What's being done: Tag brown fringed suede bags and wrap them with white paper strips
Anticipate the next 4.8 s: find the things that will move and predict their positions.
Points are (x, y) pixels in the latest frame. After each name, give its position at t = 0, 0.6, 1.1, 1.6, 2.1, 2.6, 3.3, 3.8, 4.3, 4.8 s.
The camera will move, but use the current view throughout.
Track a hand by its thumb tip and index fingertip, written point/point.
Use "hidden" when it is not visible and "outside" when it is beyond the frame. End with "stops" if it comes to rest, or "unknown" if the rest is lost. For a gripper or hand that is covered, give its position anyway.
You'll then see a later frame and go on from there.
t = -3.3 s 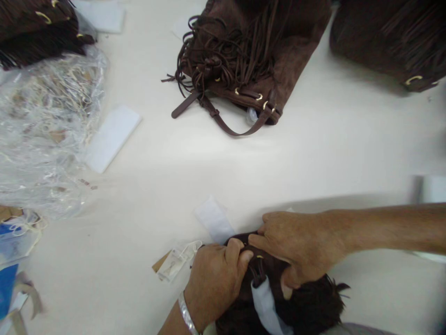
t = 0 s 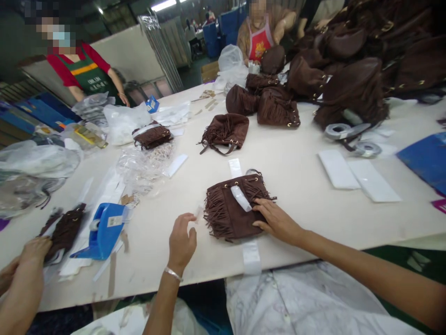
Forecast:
brown fringed suede bag: (237, 208) (285, 190) (247, 203) (247, 199) (244, 198) (242, 200) (241, 199) (240, 202) (237, 201) (234, 204)
folded white padding sheet: (374, 181) (374, 180) (373, 179) (310, 205) (241, 233) (249, 228) (247, 230) (245, 232) hidden hidden
left hand: (200, 229)/(206, 222) (266, 215)/(275, 204) (237, 233)/(247, 214) (238, 227)/(242, 216) (225, 223)/(238, 209) (240, 238)/(244, 219) (237, 233)/(245, 222) (234, 234)/(235, 224) (248, 228)/(241, 222) (243, 220)/(237, 214)
right hand: (256, 223)/(253, 212) (322, 206)/(301, 193) (365, 198)/(358, 193) unknown

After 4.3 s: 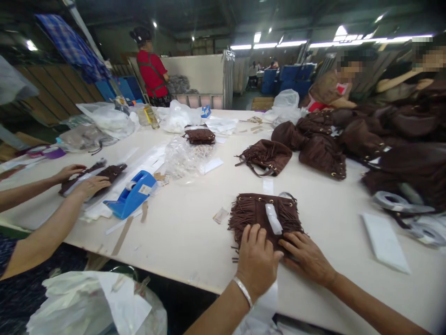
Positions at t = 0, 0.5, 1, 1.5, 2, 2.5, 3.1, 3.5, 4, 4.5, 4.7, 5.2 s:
brown fringed suede bag: (266, 221) (264, 223) (268, 224) (270, 222) (276, 224) (278, 223) (286, 227) (282, 224) (281, 223) (286, 225) (281, 222) (280, 222)
left hand: (275, 253)/(268, 244) (266, 244)/(261, 235) (263, 244)/(261, 236) (267, 246)/(273, 238) (289, 257)/(297, 239) (283, 251)/(294, 242) (283, 250)/(294, 242) (284, 251)/(289, 240) (282, 251)/(280, 237) (284, 253)/(292, 241) (284, 253)/(291, 242) (279, 257)/(291, 238)
right hand: (284, 256)/(278, 243) (246, 195)/(250, 190) (235, 190)/(240, 193) (316, 245)/(311, 239) (304, 246)/(300, 247) (311, 250)/(305, 241) (326, 248)/(319, 229) (298, 256)/(305, 224) (308, 249)/(296, 231) (317, 228)/(312, 221) (316, 256)/(310, 245) (299, 254)/(299, 259)

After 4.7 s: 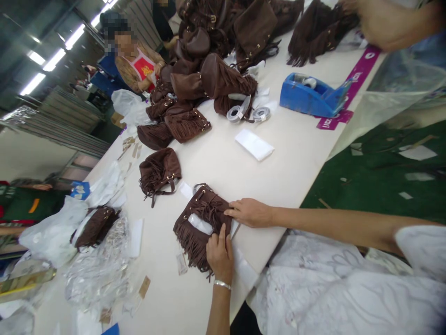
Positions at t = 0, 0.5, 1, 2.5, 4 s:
brown fringed suede bag: (203, 226) (203, 227) (202, 230) (202, 229) (193, 236)
folded white padding sheet: (234, 226) (231, 235) (229, 238) (221, 253) (204, 266)
left hand: (227, 238)/(223, 225) (225, 250)/(214, 233) (218, 255)/(211, 240) (214, 266)/(200, 254) (217, 259)/(217, 250)
right hand: (237, 216)/(229, 213) (233, 226)/(236, 227) (235, 227)/(238, 230) (231, 229)/(233, 233) (214, 238)/(210, 236)

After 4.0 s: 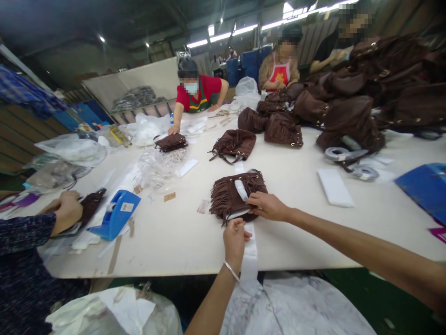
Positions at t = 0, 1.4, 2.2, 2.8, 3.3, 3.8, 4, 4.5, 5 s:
left hand: (241, 225)/(244, 221) (211, 222)/(215, 215) (242, 211)/(243, 202) (241, 209)/(243, 200) (239, 209)/(245, 195) (239, 209)/(244, 196) (242, 210)/(244, 196) stops
right hand: (251, 210)/(248, 207) (254, 218)/(250, 213) (275, 202)/(272, 200) (273, 180)/(272, 176) (262, 187)/(256, 180) (241, 189)/(236, 186) (240, 187)/(236, 185) (226, 178)/(227, 181) (229, 179)/(227, 184)

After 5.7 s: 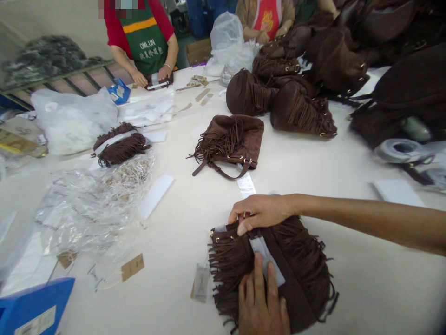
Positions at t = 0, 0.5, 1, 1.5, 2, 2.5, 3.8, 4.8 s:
brown fringed suede bag: (270, 272) (268, 267) (273, 284) (271, 275) (273, 273) (276, 279) (280, 278) (283, 291)
long white paper strip: (246, 185) (246, 185) (246, 185) (247, 185) (247, 183) (254, 190) outside outside
left hand: (277, 294)/(269, 265) (275, 287)/(266, 261) (275, 299)/(277, 272) (276, 300)/(278, 273) (276, 302)/(279, 274) (280, 308)/(284, 279) (290, 317)/(287, 283) (293, 325)/(288, 289)
right hand: (240, 232)/(231, 226) (238, 229)/(231, 225) (267, 228)/(257, 218) (253, 201)/(249, 201) (250, 197)/(247, 198) (258, 203)/(261, 190) outside outside

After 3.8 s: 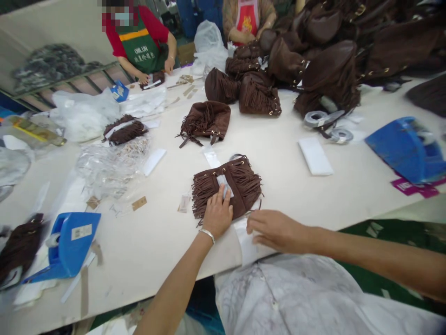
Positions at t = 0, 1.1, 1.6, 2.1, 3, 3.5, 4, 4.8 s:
long white paper strip: (245, 238) (244, 234) (247, 241) (232, 203) (236, 199) (239, 203) (244, 213) (242, 204)
right hand: (253, 238)/(250, 231) (248, 245)/(260, 248) (254, 273)/(255, 274) (217, 186)/(216, 190) (222, 167)/(221, 167) (218, 160)/(218, 163) unknown

